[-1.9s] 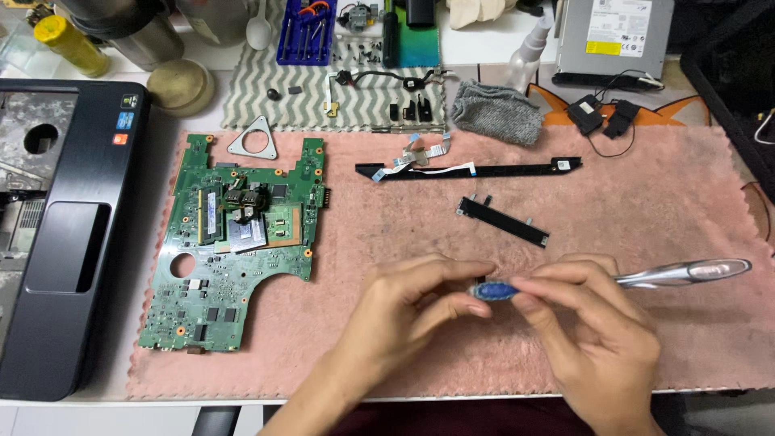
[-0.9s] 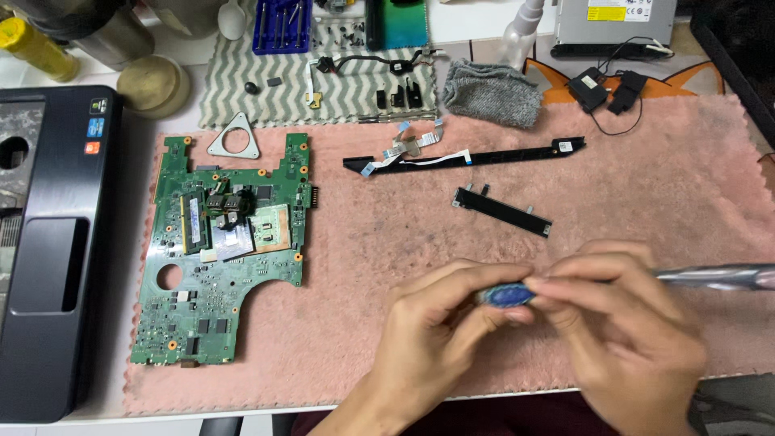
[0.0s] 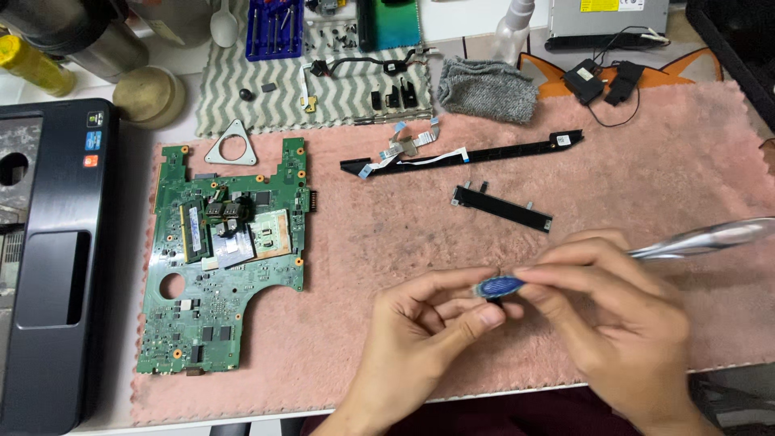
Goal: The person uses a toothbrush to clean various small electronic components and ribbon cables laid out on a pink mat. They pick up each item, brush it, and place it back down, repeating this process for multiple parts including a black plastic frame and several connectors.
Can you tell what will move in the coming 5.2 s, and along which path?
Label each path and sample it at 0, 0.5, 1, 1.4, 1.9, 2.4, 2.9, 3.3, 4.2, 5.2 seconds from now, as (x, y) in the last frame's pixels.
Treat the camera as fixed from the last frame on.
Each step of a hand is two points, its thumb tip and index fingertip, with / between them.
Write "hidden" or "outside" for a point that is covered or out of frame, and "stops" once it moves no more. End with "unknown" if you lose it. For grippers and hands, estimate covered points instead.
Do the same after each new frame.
blue and grey toothbrush: (627, 257) (642, 255) (617, 267) (612, 265) (648, 234) (657, 228) (654, 235) (692, 235) (715, 242) (662, 278)
small black plastic piece: (494, 300) (484, 273) (475, 266) (482, 267) (422, 184) hidden hidden hidden (360, 103) (360, 103)
black touchpad button bar: (503, 207) (503, 207) (503, 207) (503, 207) (503, 207) (503, 207) (503, 207) (503, 207) (498, 224) (450, 304)
left hand: (499, 319)/(500, 275) (487, 296)/(481, 257) (480, 279)/(469, 257) (493, 285)/(481, 262) (424, 198)/(420, 175) (355, 83)/(361, 81) (357, 102)/(363, 101) (414, 135)/(418, 139) (502, 238)/(506, 223) (436, 303)/(465, 249)
right hand: (523, 284)/(519, 274) (541, 270)/(541, 262) (529, 276)/(527, 266) (528, 273)/(529, 259) (556, 229)/(561, 218) (571, 219)/(573, 211) (559, 231)/(559, 221) (614, 214)/(618, 202) (623, 219)/(626, 198) (539, 280)/(554, 265)

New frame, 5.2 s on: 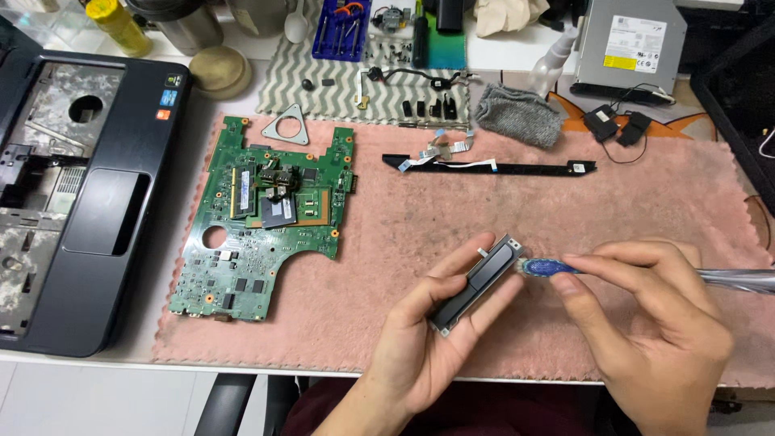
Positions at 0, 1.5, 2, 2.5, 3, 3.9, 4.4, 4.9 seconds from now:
blue and grey toothbrush: (666, 274) (622, 312) (611, 317) (588, 318) (592, 296) (654, 278) (666, 274) (630, 278)
black touchpad button bar: (475, 285) (481, 290) (480, 281) (475, 283) (479, 290) (484, 304) (493, 305) (497, 284)
left hand: (462, 282)/(490, 242) (467, 300)/(490, 240) (465, 291)/(487, 230) (392, 258)/(488, 228) (387, 264)/(498, 236) (398, 279)/(491, 241) (402, 259)/(496, 239) (413, 245)/(508, 222)
right hand: (557, 271)/(573, 258) (511, 310)/(519, 297) (501, 317)/(512, 304) (482, 342)/(486, 332) (492, 318)/(496, 308) (527, 270)/(536, 264) (551, 260)/(561, 257) (526, 273)/(534, 271)

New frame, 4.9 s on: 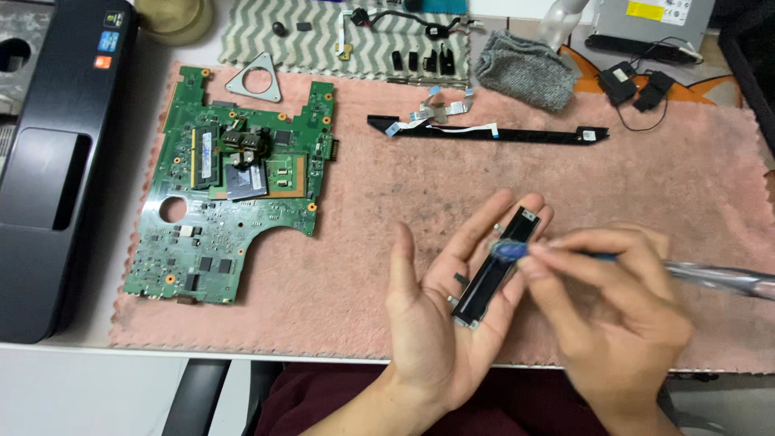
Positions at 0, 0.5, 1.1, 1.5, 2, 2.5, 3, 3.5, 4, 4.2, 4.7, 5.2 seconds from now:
blue and grey toothbrush: (648, 264) (619, 260) (574, 273) (588, 239) (613, 219) (616, 232) (637, 218) (579, 249) (663, 210) (669, 206) (692, 171) (701, 178)
black touchpad button bar: (495, 266) (482, 259) (472, 256) (473, 262) (465, 266) (468, 257) (465, 265) (469, 285) (521, 223) (528, 213) (537, 92) (532, 109)
left hand: (401, 221)/(510, 195) (388, 216)/(503, 192) (374, 214)/(498, 198) (375, 215)/(497, 197) (360, 219)/(491, 201) (371, 209)/(474, 186) (380, 200)/(484, 196) (418, 201)/(493, 217) (458, 239)/(465, 233) (469, 221)/(466, 236) (477, 90)/(477, 105) (471, 87)/(477, 88)
right hand: (528, 254)/(538, 252) (501, 271)/(507, 261) (460, 316)/(453, 313) (483, 270)/(489, 271) (504, 233)/(519, 241) (510, 251)/(527, 245) (524, 308)/(532, 216) (505, 291)/(495, 249) (560, 245)/(569, 206) (567, 234)/(580, 198) (600, 165)/(604, 154) (604, 172)/(608, 162)

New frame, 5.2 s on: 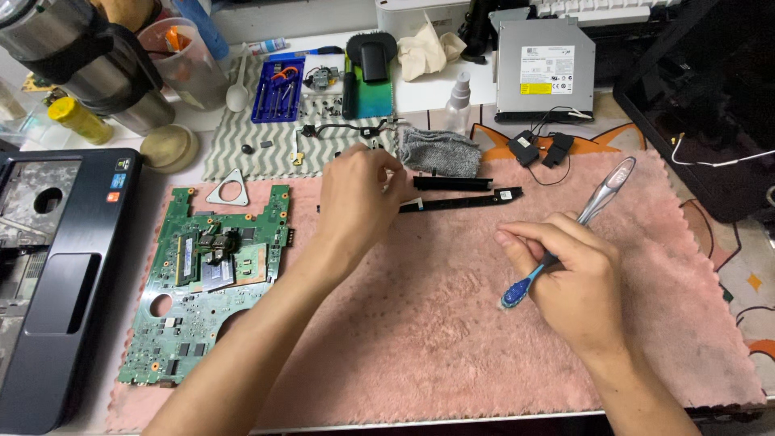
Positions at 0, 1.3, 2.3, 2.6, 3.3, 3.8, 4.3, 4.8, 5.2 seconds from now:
blue and grey toothbrush: (573, 233) (601, 220) (601, 223) (600, 223) (508, 287) (518, 299) (519, 327) (522, 323) (498, 304)
white ribbon cable with tape patch: hidden (371, 194) (381, 187) (384, 197) (438, 335) (414, 330) (420, 341) (424, 372) (424, 414)
left hand: (393, 178)/(399, 178) (351, 181)/(354, 182) (361, 198)/(371, 180) (362, 218)/(371, 204) (426, 365)/(449, 322) (409, 337)/(424, 339) (416, 344)/(425, 347) (415, 383)/(444, 352) (425, 432)/(422, 424)
right hand: (500, 235)/(500, 227) (532, 227)/(526, 204) (531, 225)/(524, 207) (533, 229)/(524, 207) (454, 321)/(456, 328) (468, 333)/(459, 307) (453, 351)/(453, 338) (463, 359)/(451, 349) (438, 352)/(430, 335)

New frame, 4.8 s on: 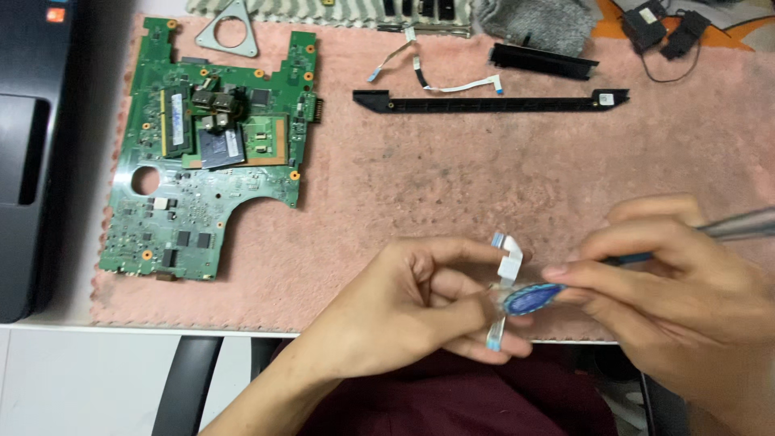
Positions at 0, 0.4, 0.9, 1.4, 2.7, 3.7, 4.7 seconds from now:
blue and grey toothbrush: (666, 247) (640, 219) (691, 218) (652, 213) (482, 138) (628, 57) (672, 36)
white ribbon cable with tape patch: (503, 291) (508, 339) (483, 265) (429, 231) (426, 228) (361, 33) hidden
left hand: (501, 304)/(529, 270) (513, 359)/(504, 348) (468, 284)/(502, 255) (423, 275)/(444, 238) (441, 292)/(454, 236) (365, 7)/(357, 22) (420, 22)/(411, 33)
right hand: (556, 280)/(547, 268) (528, 269)/(522, 248) (587, 238)/(587, 215) (546, 229)/(548, 211) (420, 184)/(407, 205) (519, 100)/(520, 91) (555, 61)/(558, 39)

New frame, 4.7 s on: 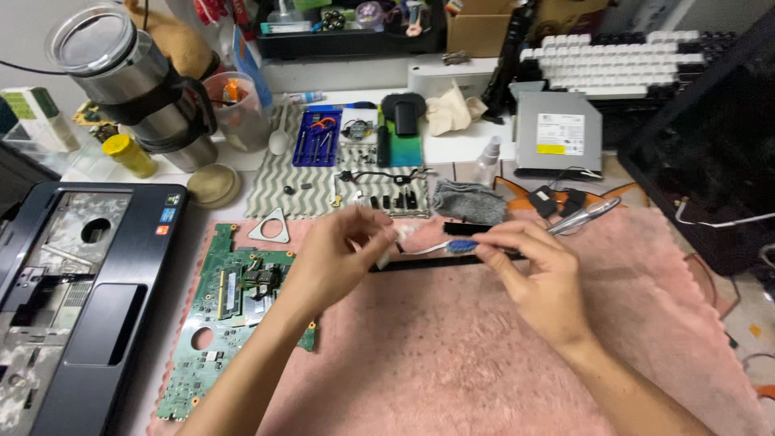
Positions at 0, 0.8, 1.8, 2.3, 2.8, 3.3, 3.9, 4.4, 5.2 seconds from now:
blue and grey toothbrush: (539, 235) (601, 352) (573, 340) (571, 337) (574, 340) (568, 335) (559, 359) (541, 372) (534, 378)
short white ribbon cable: (390, 246) (448, 374) (468, 377) (473, 373) (455, 384) (457, 379) (459, 372) (453, 385) (459, 385)
left hand: (394, 230)/(390, 235) (444, 410)/(445, 385) (496, 431)/(472, 383) outside/(476, 377) (515, 435)/(479, 377) outside/(473, 378) (446, 376)/(462, 337) (438, 385)/(456, 346) (452, 389)/(457, 364)
right hand: (478, 248)/(477, 237) (531, 375)/(524, 360) (504, 361)/(497, 350) (504, 358)/(498, 349) (501, 362)/(492, 354) (497, 352)/(492, 355) (491, 372)/(487, 375) (470, 389)/(466, 388) (470, 392)/(456, 396)

